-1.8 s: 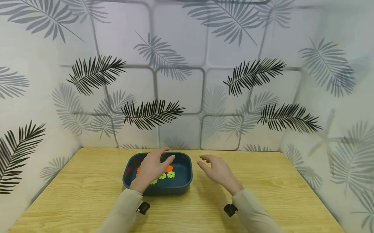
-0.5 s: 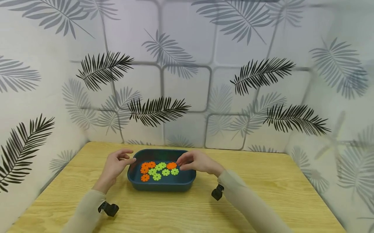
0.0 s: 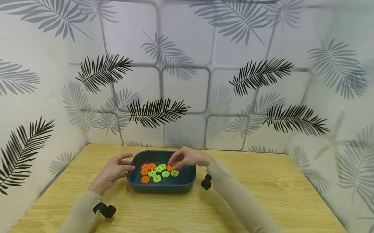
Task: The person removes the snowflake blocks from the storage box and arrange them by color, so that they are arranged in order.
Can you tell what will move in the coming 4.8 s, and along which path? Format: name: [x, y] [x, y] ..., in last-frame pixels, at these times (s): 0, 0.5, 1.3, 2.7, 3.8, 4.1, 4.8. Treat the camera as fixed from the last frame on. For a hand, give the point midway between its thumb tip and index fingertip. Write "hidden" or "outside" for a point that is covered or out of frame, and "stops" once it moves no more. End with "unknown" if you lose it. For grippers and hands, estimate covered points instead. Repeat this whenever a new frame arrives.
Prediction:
green snowflake block: [175, 173] [175, 173] [174, 174] [172, 169] [177, 165] [180, 165] [187, 159]
right hand: [174, 162] [176, 165] [175, 170] [173, 165] [177, 161] [180, 161] [187, 156]

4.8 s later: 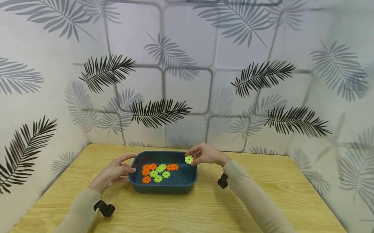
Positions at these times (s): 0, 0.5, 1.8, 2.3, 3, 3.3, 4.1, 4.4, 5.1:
green snowflake block: [189, 159] [195, 157] [203, 164] stops
right hand: [189, 157] [195, 155] [203, 161] [203, 161] [203, 160] [202, 159] [188, 153] [182, 156] [171, 166]

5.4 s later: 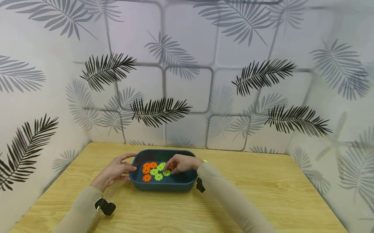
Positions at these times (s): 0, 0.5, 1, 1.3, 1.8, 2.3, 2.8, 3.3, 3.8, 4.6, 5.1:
green snowflake block: [167, 173] [167, 174] [168, 174] [169, 175] [169, 174] [168, 170] [171, 165] [175, 161] [181, 161] [191, 158] [199, 157]
right hand: [170, 167] [169, 169] [169, 172] [170, 172] [170, 171] [169, 167] [172, 162] [176, 158] [182, 157] [192, 154] [199, 153]

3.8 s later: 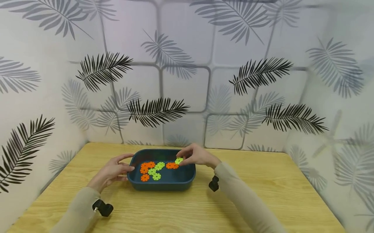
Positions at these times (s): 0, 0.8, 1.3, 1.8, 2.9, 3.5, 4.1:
green snowflake block: [179, 161] [189, 157] [197, 157] [204, 160] [211, 161] stops
right hand: [180, 157] [190, 154] [197, 153] [203, 156] [210, 157] stops

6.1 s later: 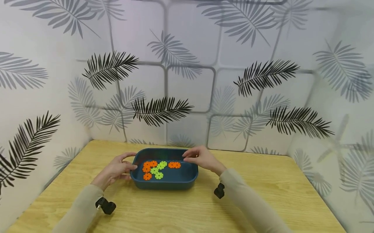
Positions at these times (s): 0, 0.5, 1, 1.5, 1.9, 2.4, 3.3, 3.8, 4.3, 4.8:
green snowflake block: [159, 175] [159, 175] [159, 175] [159, 175] [161, 176] [165, 176] [167, 173] [166, 169] [168, 166] [176, 161]
right hand: [185, 155] [175, 159] [167, 166] [165, 171] [164, 172] [166, 174] [165, 172] [167, 165] [170, 161] [178, 156]

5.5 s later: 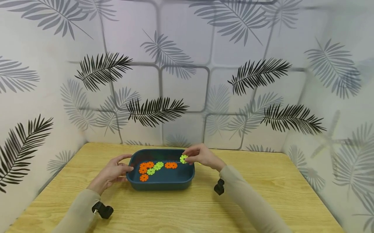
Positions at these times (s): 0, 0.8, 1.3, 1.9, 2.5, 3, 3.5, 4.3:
green snowflake block: [183, 159] [200, 157] [210, 158] [217, 162] [220, 162] stops
right hand: [186, 154] [200, 152] [209, 153] [215, 157] [218, 157] [218, 158] [218, 156] [208, 154]

